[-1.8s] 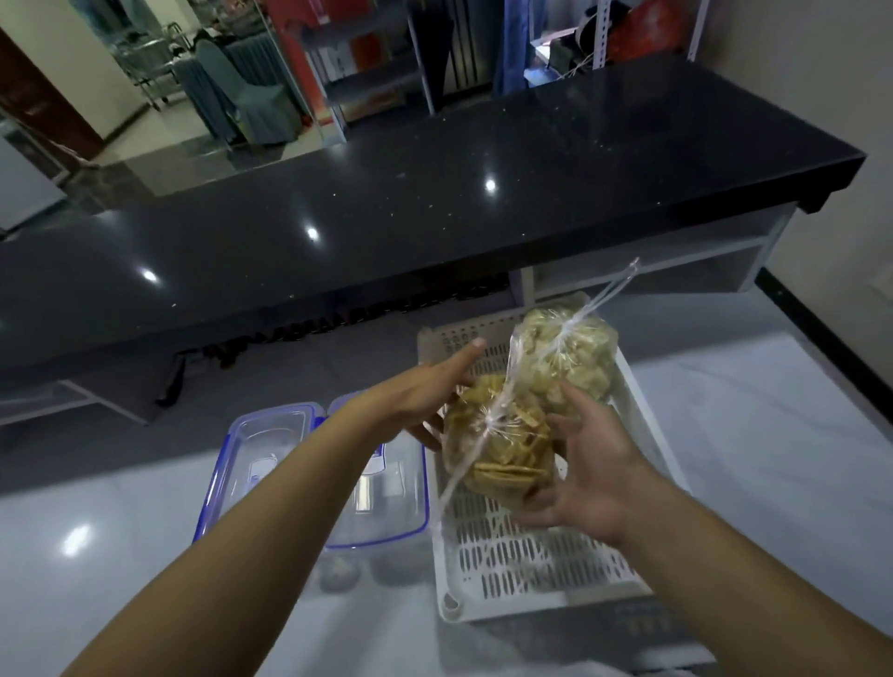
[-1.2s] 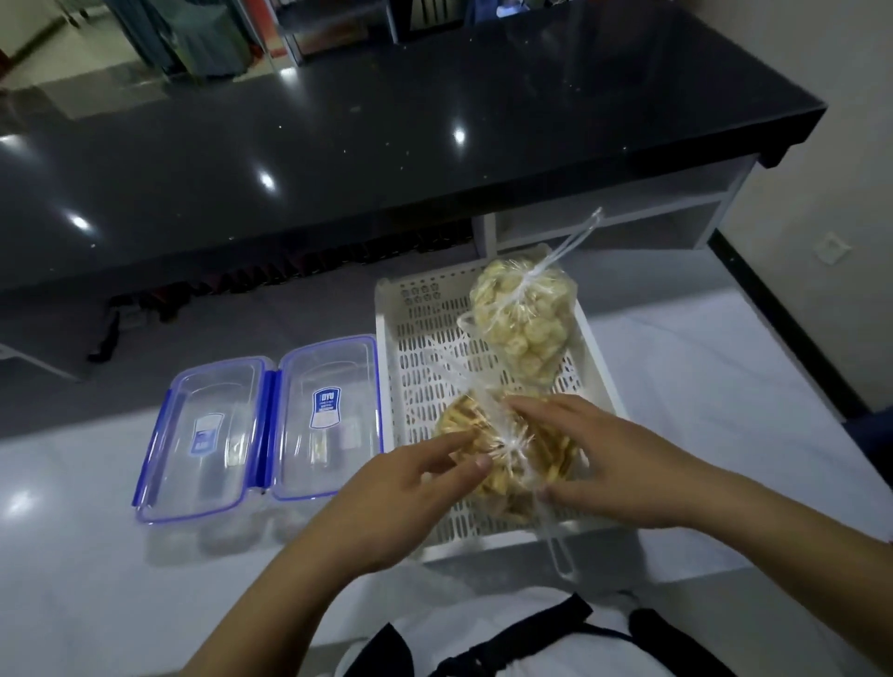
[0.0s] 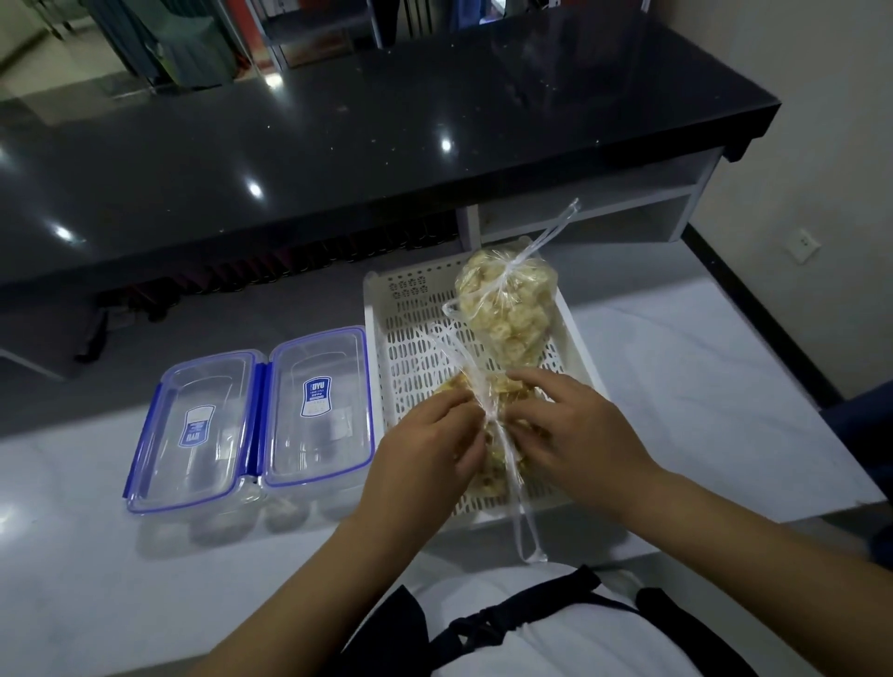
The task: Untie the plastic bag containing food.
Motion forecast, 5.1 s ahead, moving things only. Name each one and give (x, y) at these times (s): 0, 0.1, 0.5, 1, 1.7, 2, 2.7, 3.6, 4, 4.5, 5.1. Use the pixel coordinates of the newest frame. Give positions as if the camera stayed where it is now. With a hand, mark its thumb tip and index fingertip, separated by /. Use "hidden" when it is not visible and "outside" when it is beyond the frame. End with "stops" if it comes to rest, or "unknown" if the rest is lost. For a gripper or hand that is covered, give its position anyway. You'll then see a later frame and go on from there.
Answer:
left hand: (480, 435)/(480, 419) (480, 428)/(479, 427) (471, 425)/(472, 423) (492, 430)/(493, 396) (423, 407)/(405, 353) (443, 383)/(443, 371) (386, 350)/(394, 345) (261, 306)/(342, 278) (223, 304)/(357, 294) (285, 250)/(338, 232) (492, 267)/(505, 239)
right hand: (512, 431)/(504, 419) (516, 423)/(511, 417) (534, 414)/(533, 410) (519, 428)/(505, 393) (550, 423)/(546, 369) (513, 409)/(512, 392) (454, 363)/(465, 365) (657, 209)/(553, 226) (765, 187)/(608, 233) (747, 212)/(686, 214) (506, 274)/(519, 250)

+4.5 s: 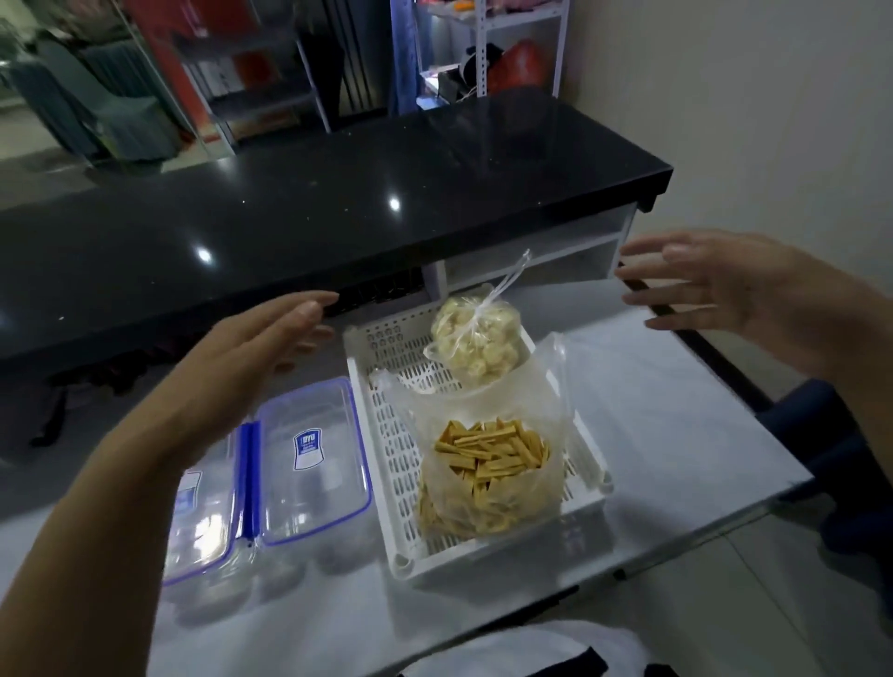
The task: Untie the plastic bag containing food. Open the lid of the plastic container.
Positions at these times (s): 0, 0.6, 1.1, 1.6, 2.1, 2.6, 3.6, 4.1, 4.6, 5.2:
plastic bag of pale food chunks: (477, 338) (480, 347) (475, 346) (465, 363) (466, 353) (465, 355) (458, 323) (465, 331) stops
left hand: (310, 311)/(344, 292) (464, 312)/(472, 287) (457, 308)/(453, 307) (415, 339)/(408, 343) (436, 296)/(440, 291) (355, 307)/(369, 304) (350, 158)/(389, 199) (356, 223)/(336, 209) (277, 457)/(222, 408) (233, 551)/(206, 487)
right hand: (662, 257)/(620, 259) (477, 317)/(486, 295) (479, 306)/(477, 302) (500, 317)/(487, 303) (478, 289)/(486, 288) (539, 245)/(555, 273) (569, 99)/(513, 137) (514, 162)/(487, 178) (229, 463)/(230, 357) (270, 551)/(273, 489)

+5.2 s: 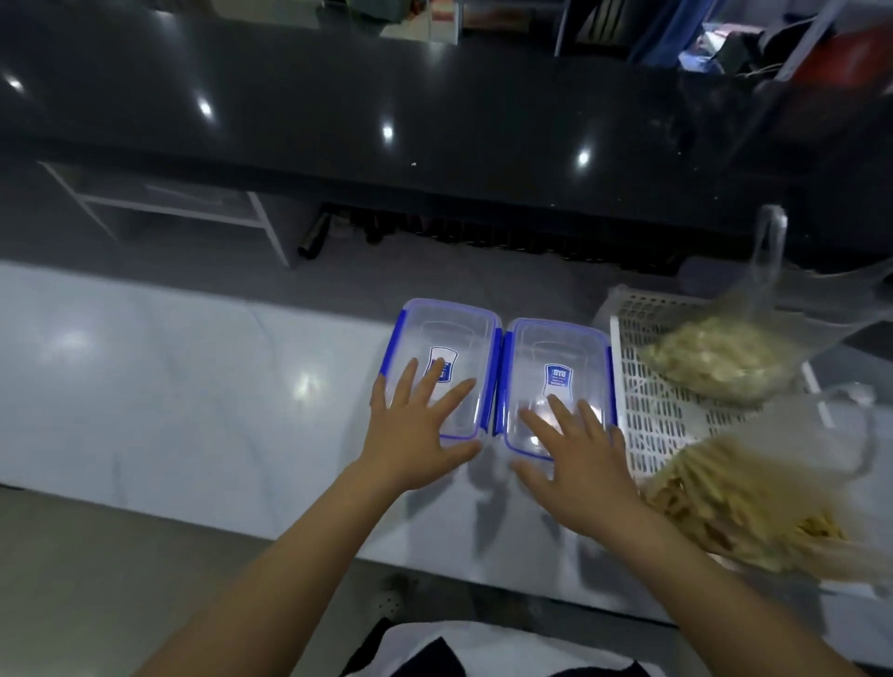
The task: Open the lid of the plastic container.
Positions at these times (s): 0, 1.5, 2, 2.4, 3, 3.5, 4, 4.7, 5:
clear container with blue latches: (555, 401) (454, 427) (424, 472) (397, 473) (400, 474) (382, 480) (390, 482) (359, 463) (405, 473)
clear lid with blue rim: (557, 382) (467, 408) (440, 458) (420, 457) (424, 455) (416, 456) (431, 457) (475, 434) (535, 395)
left hand: (482, 438)/(466, 370) (395, 421)/(397, 402) (365, 478)/(373, 448) (358, 482)/(356, 423) (362, 491)/(366, 427) (356, 507)/(357, 431) (340, 514)/(351, 447) (373, 490)/(406, 440) (365, 468)/(372, 404)
right hand: (514, 456)/(522, 403) (504, 433)/(515, 407) (398, 520)/(434, 456) (432, 501)/(462, 447) (458, 501)/(470, 468) (394, 552)/(437, 456) (419, 570)/(417, 488) (414, 527)/(446, 477) (535, 429)/(557, 398)

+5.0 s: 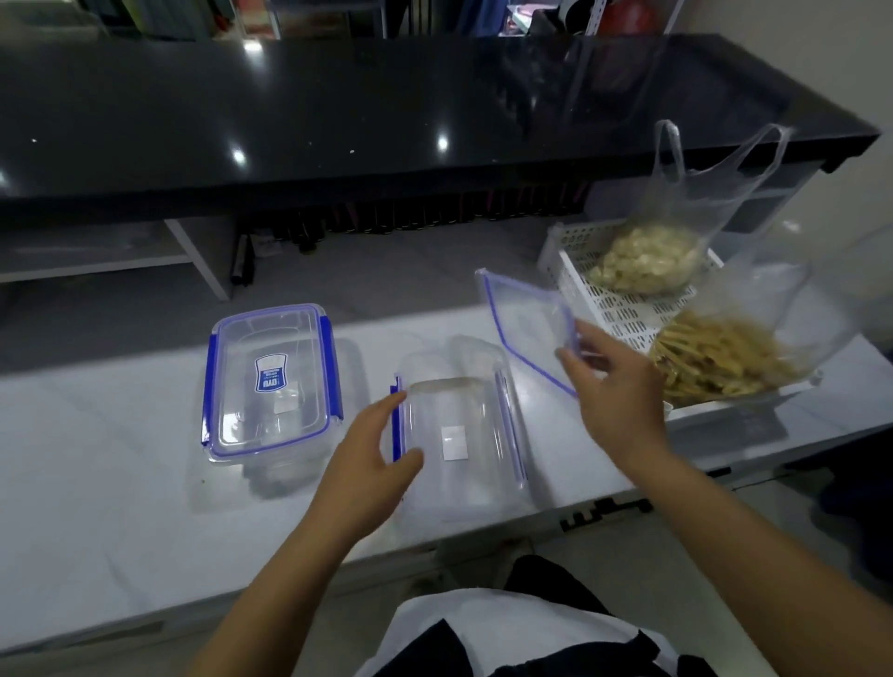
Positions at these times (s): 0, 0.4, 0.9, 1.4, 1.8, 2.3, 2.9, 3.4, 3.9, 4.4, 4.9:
clear container with blue latches: (456, 437) (454, 434) (490, 414) (516, 398) stops
clear container with blue latches: (274, 392) (274, 392) (274, 392) (274, 392) (283, 389) (280, 392) (237, 446) (194, 460) (188, 459) (134, 476) (213, 457)
clear lid with blue rim: (533, 332) (488, 289) (461, 291) stops
clear lid with blue rim: (271, 375) (271, 375) (271, 375) (271, 375) (272, 375) (282, 379) (261, 432) (239, 439) (246, 436) (237, 386) (367, 321)
left hand: (420, 446)/(402, 386) (407, 480)/(405, 421) (452, 444)/(442, 389) (418, 402)/(407, 369) (257, 415)/(224, 396) (213, 399)/(212, 378) (143, 458)/(154, 427) (107, 464)/(124, 436) (125, 465)/(144, 430) (80, 398)/(102, 366) (141, 462)/(163, 428)
right hand: (561, 348)/(568, 317) (538, 263)/(541, 254) (493, 384)/(480, 335) (505, 382)/(487, 343) (402, 424)/(377, 372) (320, 376)/(323, 348) (290, 440)/(292, 413) (187, 525)/(212, 426) (206, 539)/(195, 476) (195, 462)/(180, 410) (388, 316)/(390, 300)

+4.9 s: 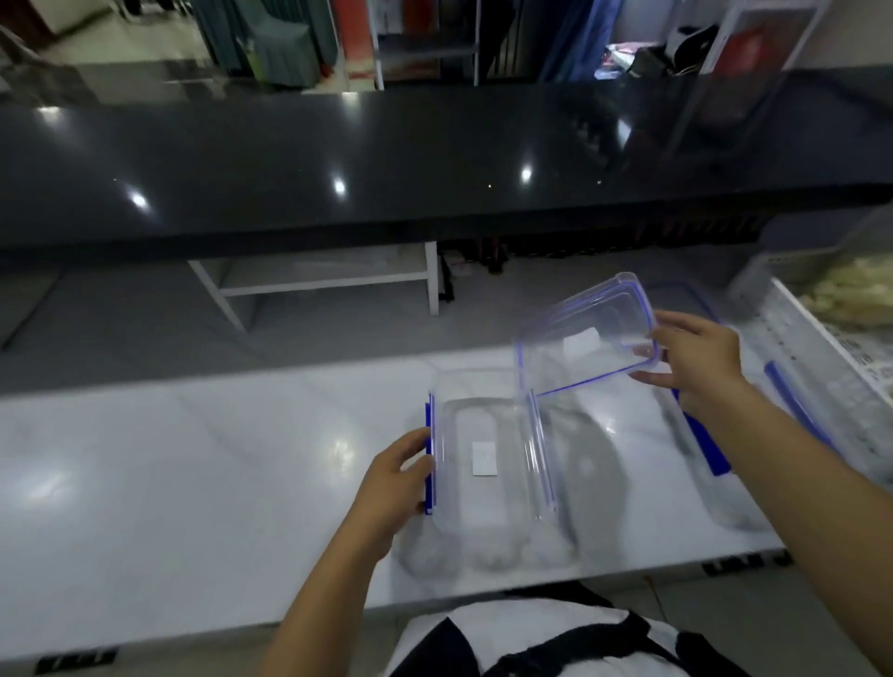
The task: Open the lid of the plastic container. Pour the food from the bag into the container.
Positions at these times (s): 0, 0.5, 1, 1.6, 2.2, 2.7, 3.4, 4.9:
clear container with blue latches: (484, 458) (489, 458) (505, 444) (510, 436) stops
clear lid with blue rim: (586, 339) (505, 335) stops
left hand: (428, 456)/(440, 426) (439, 466)/(434, 428) (463, 452)/(451, 417) (602, 500)/(553, 416) outside outside outside outside
right hand: (651, 335)/(647, 320) (556, 348)/(566, 332) (541, 482)/(545, 422) (657, 498)/(662, 431) outside outside outside outside

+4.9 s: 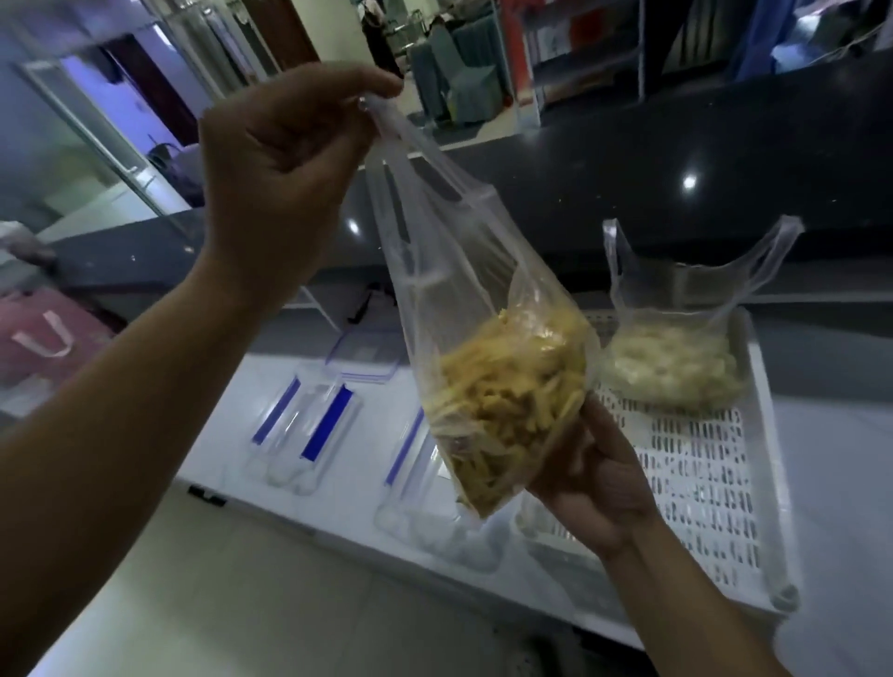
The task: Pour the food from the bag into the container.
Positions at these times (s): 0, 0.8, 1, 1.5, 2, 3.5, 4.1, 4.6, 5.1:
plastic bag of yellow food sticks: (505, 384) (574, 454) (577, 475) (592, 492) (587, 476) (503, 461) (483, 458) (473, 476) (459, 483)
clear container with blue latches: (440, 489) (440, 489) (440, 489) (440, 489) (440, 489) (429, 479) (411, 478) (371, 466) (371, 466)
left hand: (365, 109)/(381, 77) (342, 342)/(358, 339) (353, 367)/(370, 366) (382, 401)/(384, 394) (385, 421)/(386, 409) (420, 402)/(434, 378) (394, 415)/(404, 387) (362, 414)/(368, 391) (347, 409)/(357, 405)
right hand: (582, 410)/(529, 382) (514, 429)/(527, 418) (516, 443)/(535, 420) (518, 444)/(551, 425) (503, 427)/(530, 396) (404, 429)/(434, 380) (402, 448)/(418, 392) (434, 483)/(443, 459) (426, 496)/(419, 479)

